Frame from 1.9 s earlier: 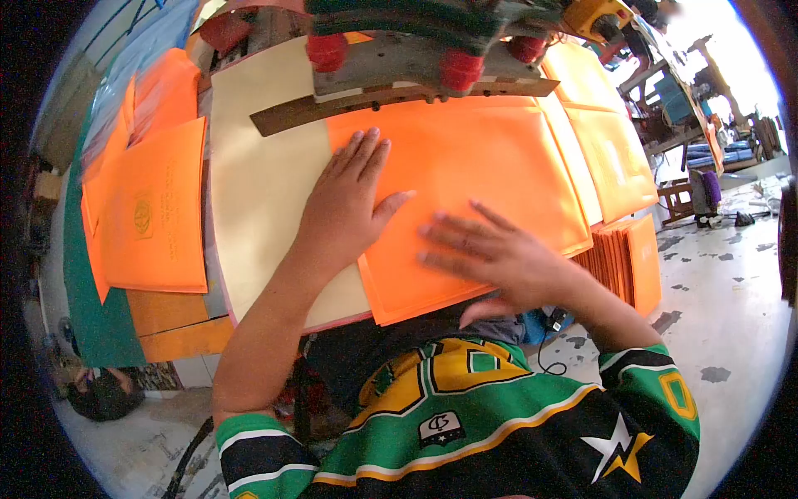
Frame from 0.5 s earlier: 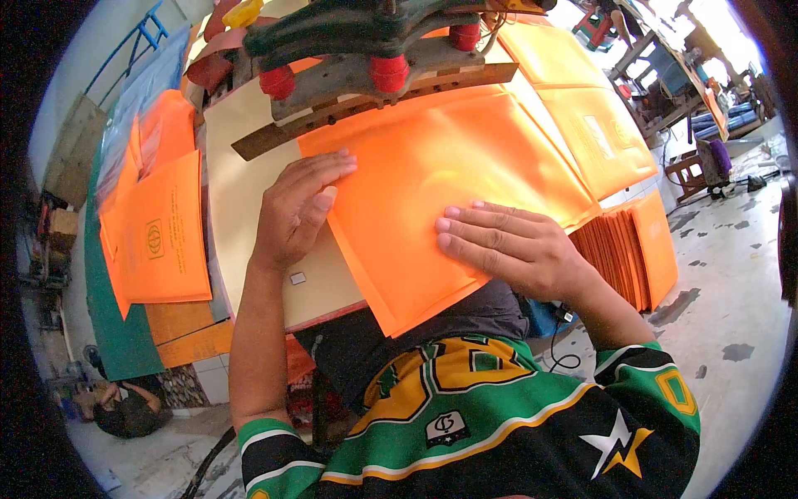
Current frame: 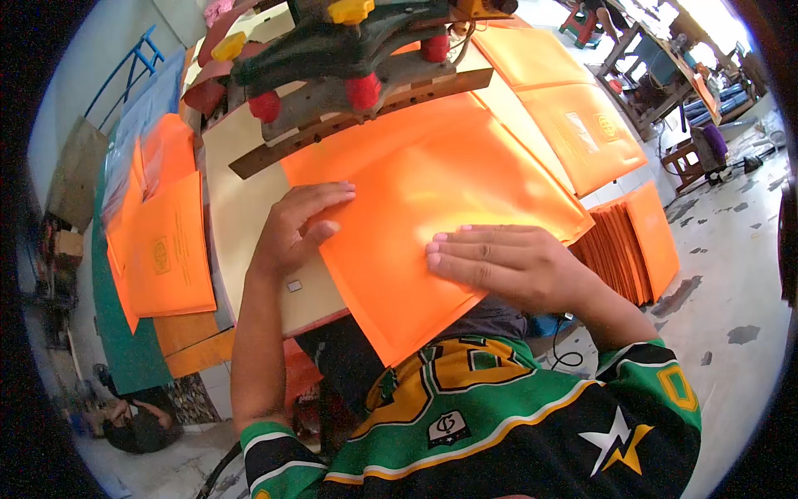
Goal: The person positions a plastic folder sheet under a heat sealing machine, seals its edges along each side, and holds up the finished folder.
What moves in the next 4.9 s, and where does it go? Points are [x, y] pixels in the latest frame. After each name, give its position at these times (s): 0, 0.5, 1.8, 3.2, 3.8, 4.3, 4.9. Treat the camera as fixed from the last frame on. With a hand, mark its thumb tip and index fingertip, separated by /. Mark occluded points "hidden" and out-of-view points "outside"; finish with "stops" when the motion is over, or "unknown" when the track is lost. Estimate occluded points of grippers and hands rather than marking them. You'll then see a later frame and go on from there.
orange plastic folder with gold print: [430, 206] [430, 177] [462, 20] [390, 156] [451, 243] [424, 225] [387, 221]
left hand: [340, 221]/[346, 195] [348, 233]/[348, 189] [203, 90]/[193, 64] [77, 374]/[56, 347] [478, 403]/[479, 398] [530, 364]/[538, 330] [338, 246]/[315, 197]
right hand: [470, 289]/[434, 261] [563, 183]/[541, 163] unknown

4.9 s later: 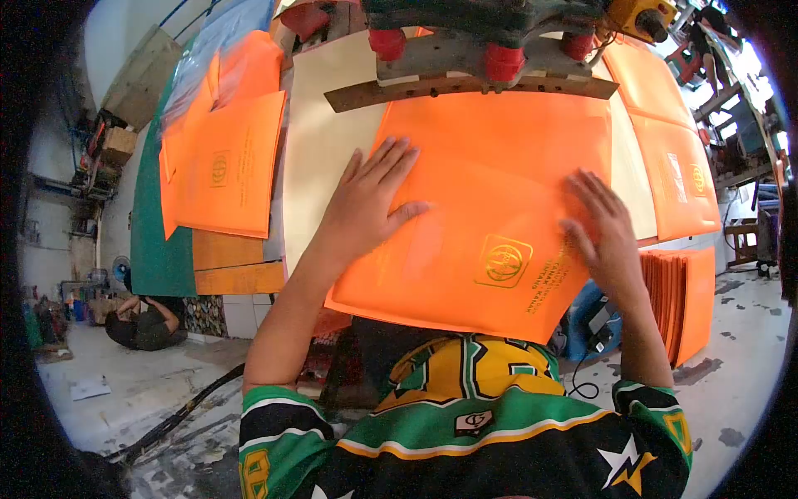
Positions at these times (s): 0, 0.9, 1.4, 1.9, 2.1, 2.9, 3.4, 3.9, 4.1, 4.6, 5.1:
orange plastic folder with gold print: [480, 200] [438, 155] [432, 157] [448, 157] [446, 152] [436, 147] [440, 153] [426, 160] stops
left hand: [421, 209]/[410, 151] [365, 179]/[355, 136] [362, 174]/[349, 139] [304, 130]/[303, 114] [304, 73]/[308, 68] [340, 41]/[335, 38] [310, 144]/[305, 133] [350, 182]/[348, 142] stops
right hand: [572, 212]/[579, 173] [530, 155]/[523, 121] [542, 151]/[534, 126] [539, 145]/[531, 122] [538, 143]/[529, 121] [538, 142]/[528, 118] [539, 141]/[529, 121] [546, 150]/[537, 132] [546, 149]/[538, 132] [548, 149]/[543, 133] [552, 151]/[545, 133]

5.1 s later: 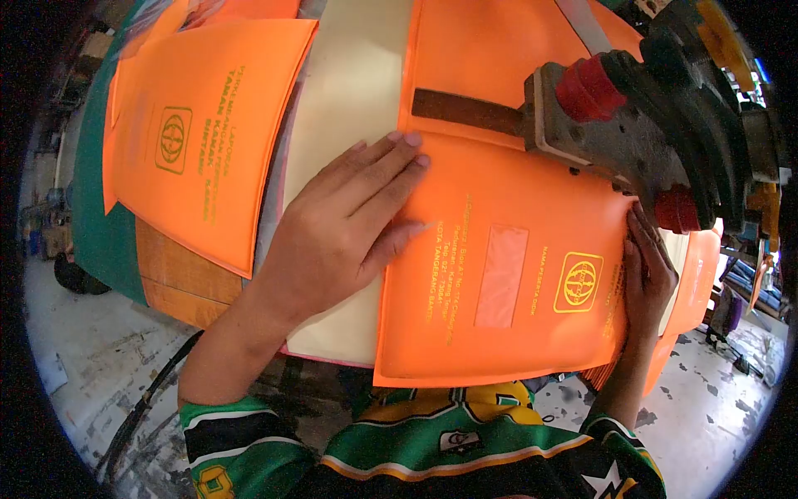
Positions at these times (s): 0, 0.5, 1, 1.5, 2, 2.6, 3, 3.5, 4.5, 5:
orange plastic folder with gold print: [519, 212] [518, 214] [532, 230] [571, 258] [560, 251] [561, 250] [564, 243] [565, 244] [526, 235] [522, 236]
left hand: [410, 228]/[426, 160] [410, 232]/[429, 163] [413, 224]/[415, 149] [398, 220]/[404, 149] [385, 211]/[381, 144] [386, 214]/[375, 142] [380, 215]/[374, 144] [381, 215]/[379, 146] [396, 219]/[404, 153] [413, 228]/[410, 154]
right hand: [632, 241]/[634, 218] [632, 244]/[634, 221] [627, 246]/[632, 222] [625, 257]/[648, 218] [619, 257]/[644, 218] [619, 266]/[647, 226] [619, 270]/[644, 232] [621, 268]/[646, 229] [632, 252]/[643, 220] [637, 252]/[646, 220]

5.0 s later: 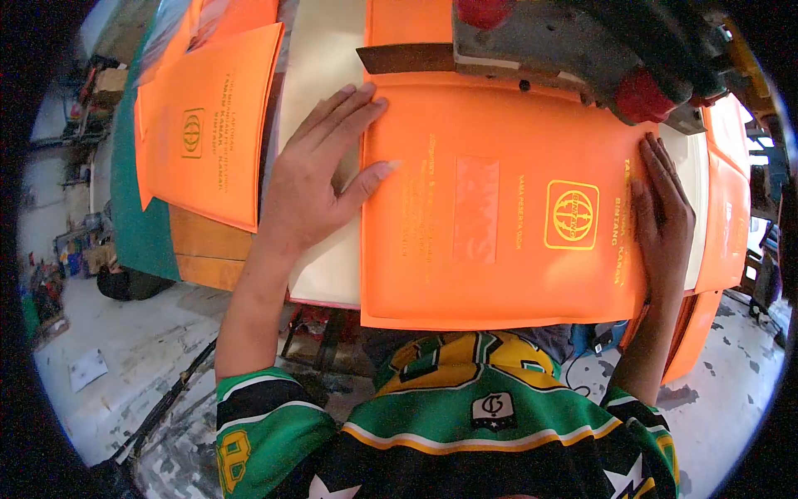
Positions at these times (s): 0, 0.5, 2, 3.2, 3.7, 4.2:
orange plastic folder with gold print: [501, 165] [506, 170] [540, 186] [493, 161] [509, 172] [546, 187]
left hand: [391, 165]/[378, 103] [390, 163]/[382, 104] [377, 155]/[376, 102] [383, 165]/[375, 101] [386, 162]/[380, 102] [382, 158]/[380, 101]

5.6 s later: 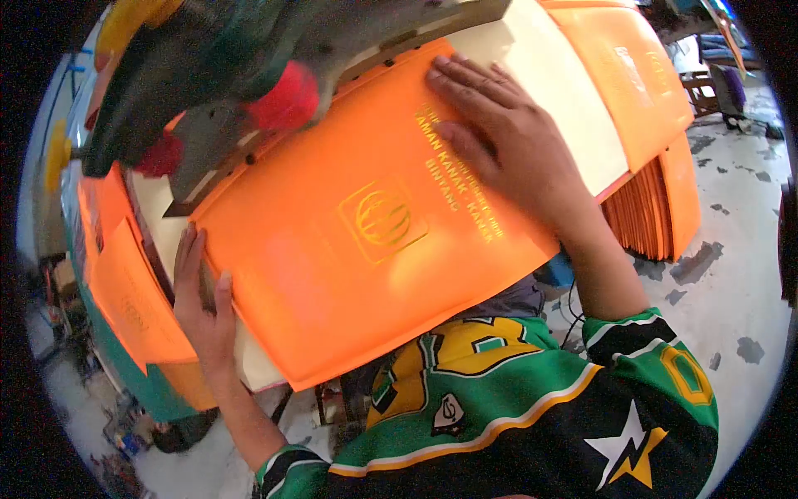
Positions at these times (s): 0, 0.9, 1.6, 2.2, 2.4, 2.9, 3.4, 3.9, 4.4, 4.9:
orange plastic folder with gold print: [355, 200] [315, 225] [291, 219] [284, 219] [285, 219] [293, 216] [326, 210] [369, 185] stops
right hand: [442, 127]/[438, 74] [446, 120]/[434, 79] [453, 110]/[437, 72] [450, 113]/[434, 71] [452, 114]/[433, 72] [450, 117]/[434, 74] [449, 123]/[442, 75] [450, 131]/[446, 77] [459, 151]/[455, 85] [463, 150]/[461, 86]

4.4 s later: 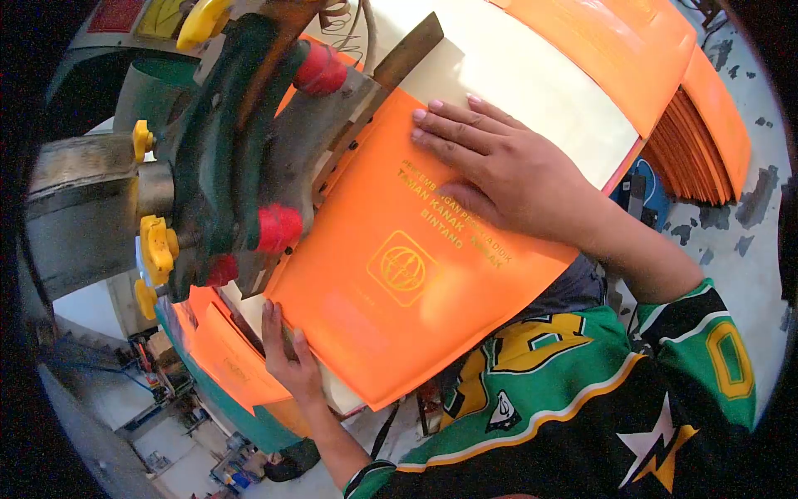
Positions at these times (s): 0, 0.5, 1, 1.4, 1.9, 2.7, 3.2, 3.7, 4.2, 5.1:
orange plastic folder with gold print: [387, 237] [387, 235] [391, 230] [393, 238] [393, 237] [395, 234] [385, 239] [392, 241] [365, 263] [358, 277]

